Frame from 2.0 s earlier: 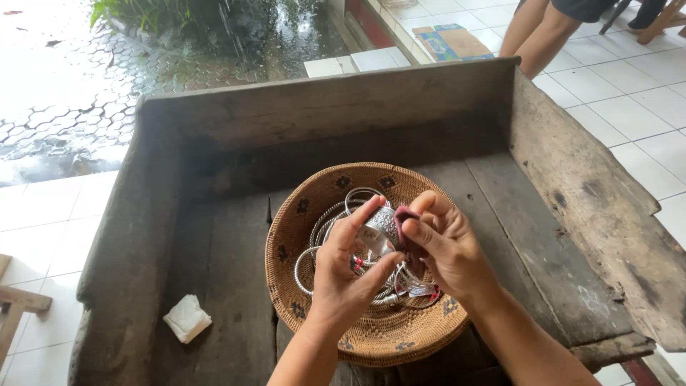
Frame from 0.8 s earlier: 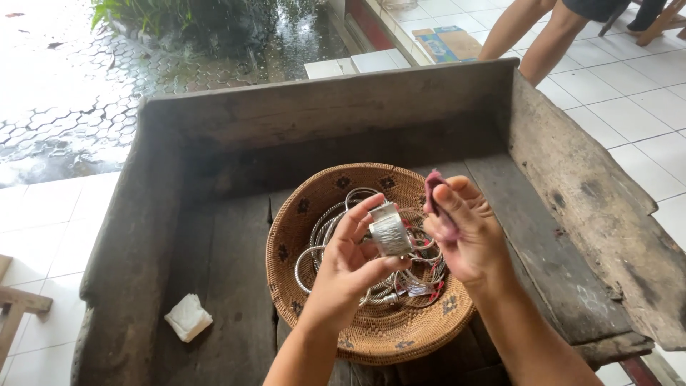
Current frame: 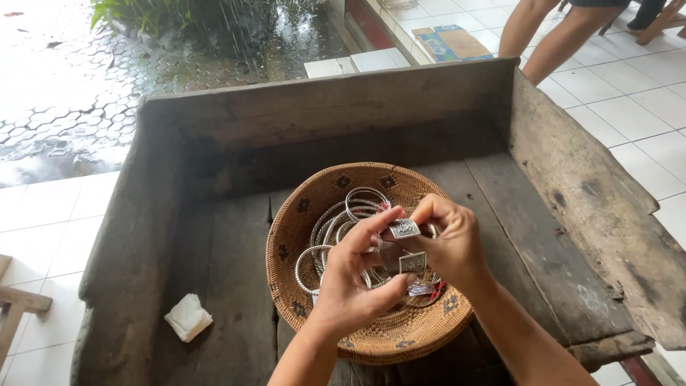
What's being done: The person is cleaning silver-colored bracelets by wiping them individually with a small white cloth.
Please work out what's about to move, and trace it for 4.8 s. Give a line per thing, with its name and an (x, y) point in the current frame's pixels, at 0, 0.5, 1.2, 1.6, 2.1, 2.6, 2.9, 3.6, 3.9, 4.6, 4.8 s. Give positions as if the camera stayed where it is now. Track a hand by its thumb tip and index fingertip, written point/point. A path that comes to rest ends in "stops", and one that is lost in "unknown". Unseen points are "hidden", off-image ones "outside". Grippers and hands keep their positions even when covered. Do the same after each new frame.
wide engraved silver cuff bracelet: (404, 246) (400, 261) (408, 246) (395, 251) (399, 261) (404, 260) (412, 255) (401, 251) (392, 261) (404, 259) (405, 254)
small maroon polishing cloth: (392, 238) (393, 237) (392, 253) (406, 232) (395, 236) (391, 241) (397, 239) (407, 234) (381, 240) (391, 231) (392, 229)
left hand: (411, 276)/(401, 210) (403, 272)/(408, 236) (399, 272)/(412, 233) (404, 267)/(395, 224) (402, 269)/(401, 233) (403, 290)/(408, 224) (391, 275)/(430, 248) (408, 274)/(382, 220) (393, 265)/(388, 236) (409, 293)/(394, 239) (396, 277)/(407, 247)
right hand: (393, 238)/(411, 233) (405, 240)/(422, 238) (384, 256)/(393, 240) (398, 233)/(398, 210) (402, 231)/(394, 226) (396, 237)/(393, 219) (390, 257)/(388, 239) (401, 235)/(389, 223) (402, 239)/(399, 234) (394, 243)/(386, 223) (388, 247)/(389, 235)

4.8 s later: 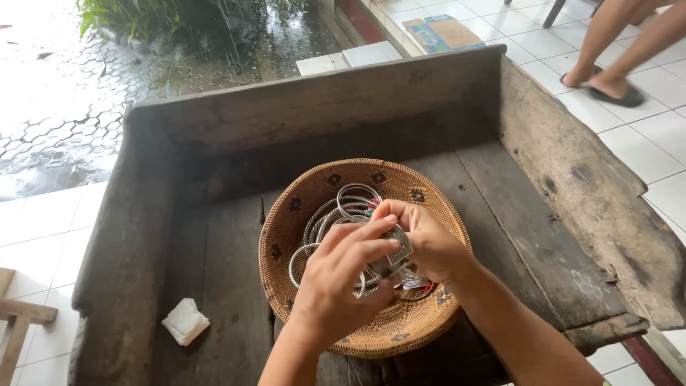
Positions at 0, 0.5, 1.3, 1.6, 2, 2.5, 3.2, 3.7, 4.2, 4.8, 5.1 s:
wide engraved silver cuff bracelet: (393, 250) (375, 238) (374, 225) (388, 230) (392, 232) (412, 227) (390, 251) (378, 250) (371, 252) (374, 248) (393, 252)
small maroon polishing cloth: (380, 226) (383, 223) (387, 218) (375, 218) (381, 209) (394, 216) (383, 230) (362, 238) (367, 229) (373, 231) (373, 240)
left hand: (385, 273)/(393, 243) (381, 244)/(370, 214) (353, 230)/(360, 207) (365, 233)/(371, 210) (371, 239)/(372, 212) (396, 264)/(379, 221) (407, 279)/(378, 216) (400, 276)/(361, 205) (380, 260)/(372, 230) (388, 265)/(376, 233) (415, 278)/(379, 213)
right hand: (377, 243)/(378, 231) (380, 220)/(371, 216) (388, 221)/(390, 215) (373, 226)/(389, 215) (377, 213)/(379, 213) (387, 215)/(381, 219) (379, 235)/(389, 215) (366, 246)/(367, 226) (380, 236)/(379, 224) (379, 234)/(377, 231) (380, 239)/(387, 226)

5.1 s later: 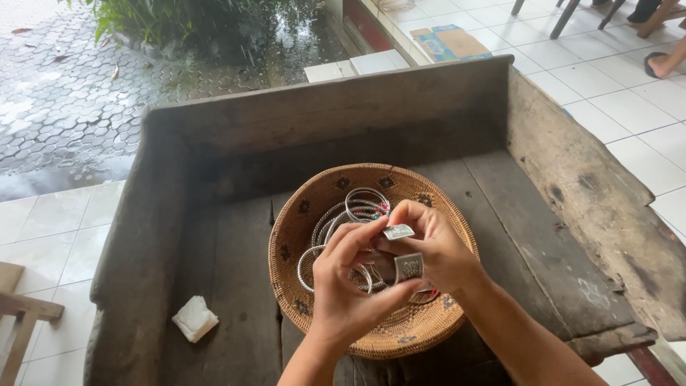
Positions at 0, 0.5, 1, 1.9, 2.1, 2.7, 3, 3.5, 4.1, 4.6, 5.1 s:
wide engraved silver cuff bracelet: (401, 254) (400, 255) (382, 258) (370, 230) (376, 231) (382, 234) (389, 229) (379, 232) (369, 221) (364, 220) (372, 228)
small maroon polishing cloth: (382, 242) (375, 239) (371, 230) (424, 213) (411, 222) (397, 234) (412, 220) (413, 213) (384, 238) (378, 235) (390, 230)
left hand: (423, 280)/(388, 216) (426, 289)/(380, 224) (383, 254)/(372, 216) (395, 260)/(359, 204) (396, 259)/(366, 204) (392, 257)/(377, 214) (393, 254)/(373, 203) (385, 251)/(379, 248) (377, 243)/(373, 236) (372, 241)/(368, 233) (388, 249)/(378, 241)
right hand: (389, 242)/(395, 229) (393, 231)/(385, 231) (390, 252)/(384, 230) (432, 211)/(428, 203) (417, 218)/(414, 213) (400, 234)/(401, 229) (416, 217)/(416, 213) (418, 200)/(419, 198) (480, 185)/(424, 231) (437, 227)/(425, 226) (390, 232)/(395, 235)

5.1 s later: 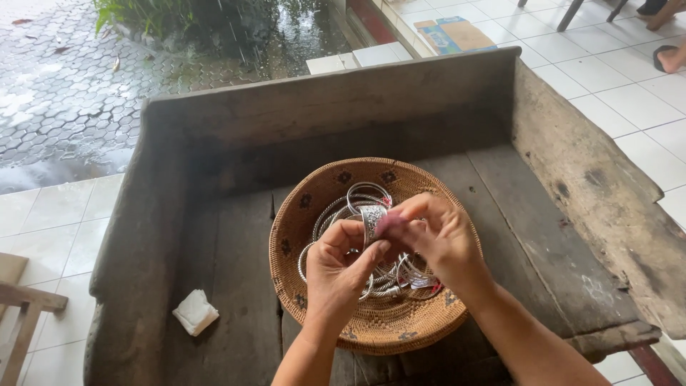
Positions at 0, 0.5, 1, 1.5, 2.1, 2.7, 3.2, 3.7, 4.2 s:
wide engraved silver cuff bracelet: (373, 223) (372, 219) (372, 221) (375, 225) (372, 215) (378, 217) (378, 218) (376, 217) (390, 224)
small maroon polishing cloth: (391, 225) (389, 221) (392, 212) (395, 213) (379, 228) (386, 221) (383, 222) (379, 221) (406, 208)
left hand: (389, 244)/(380, 236) (388, 249)/(391, 218) (390, 245)/(396, 219) (391, 246)/(396, 222) (376, 242)/(368, 211) (386, 245)/(379, 211) (378, 246)/(372, 209) (380, 244)/(377, 211) (393, 252)/(393, 210)
right hand: (391, 227)/(397, 231) (391, 225)/(399, 217) (396, 222)/(400, 215) (398, 220)/(405, 212) (385, 235)/(387, 225) (394, 226)/(396, 215) (385, 223)/(391, 217) (388, 225)/(391, 216) (408, 206)/(406, 197)

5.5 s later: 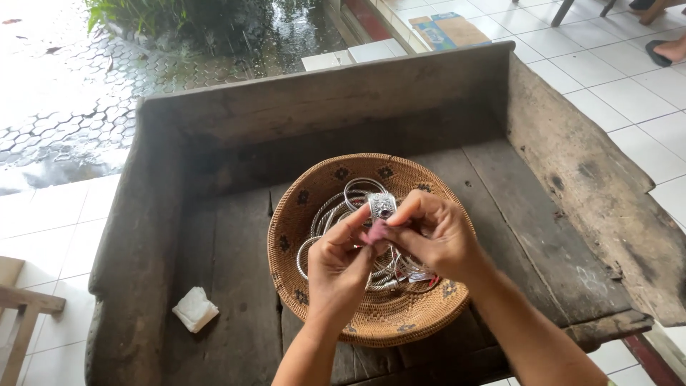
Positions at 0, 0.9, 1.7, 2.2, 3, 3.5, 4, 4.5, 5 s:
wide engraved silver cuff bracelet: (382, 209) (380, 206) (374, 203) (378, 202) (380, 212) (377, 211) (373, 209) (366, 211) (364, 212)
small maroon polishing cloth: (377, 233) (375, 219) (388, 211) (385, 213) (385, 206) (372, 239) (384, 225) (392, 215) (390, 222)
left hand: (382, 245)/(371, 205) (381, 246)/(373, 205) (383, 240)/(386, 229) (370, 235)/(376, 228) (391, 237)/(385, 233) (386, 244)/(384, 228) (384, 244)/(387, 232) (373, 236)/(382, 237) (381, 237)/(383, 229)
right hand: (384, 236)/(390, 229) (380, 226)/(390, 223) (394, 213)/(397, 207) (389, 217)/(394, 213) (390, 211)/(398, 205) (380, 243)/(387, 235) (384, 230)/(393, 226) (393, 215)/(396, 217) (390, 222)/(378, 193)

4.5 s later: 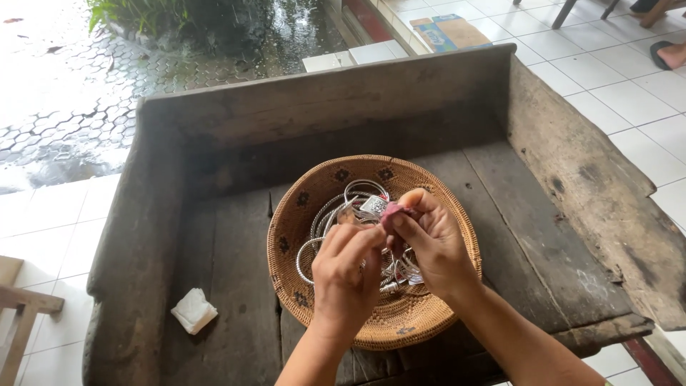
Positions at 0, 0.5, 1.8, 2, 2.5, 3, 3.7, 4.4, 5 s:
wide engraved silver cuff bracelet: (368, 213) (366, 215) (371, 225) (372, 225) (372, 224) (371, 226) (373, 226) (359, 227) (387, 244)
small maroon polishing cloth: (394, 218) (392, 224) (398, 233) (395, 235) (391, 244) (381, 250) (390, 245) (418, 205) (383, 231)
left hand: (374, 239)/(383, 240) (382, 240)/(385, 232) (392, 253)/(365, 197) (397, 253)/(366, 198) (390, 255)/(364, 198) (391, 257)/(369, 204) (393, 260)/(368, 200) (331, 221)/(355, 200) (394, 267)/(379, 216)
right hand: (395, 218)/(398, 219) (392, 225)/(379, 196) (396, 235)/(391, 230) (397, 232)/(392, 237) (391, 246)/(391, 239) (377, 254)/(386, 249) (388, 245)/(383, 244) (421, 197)/(418, 189) (389, 231)/(395, 225)

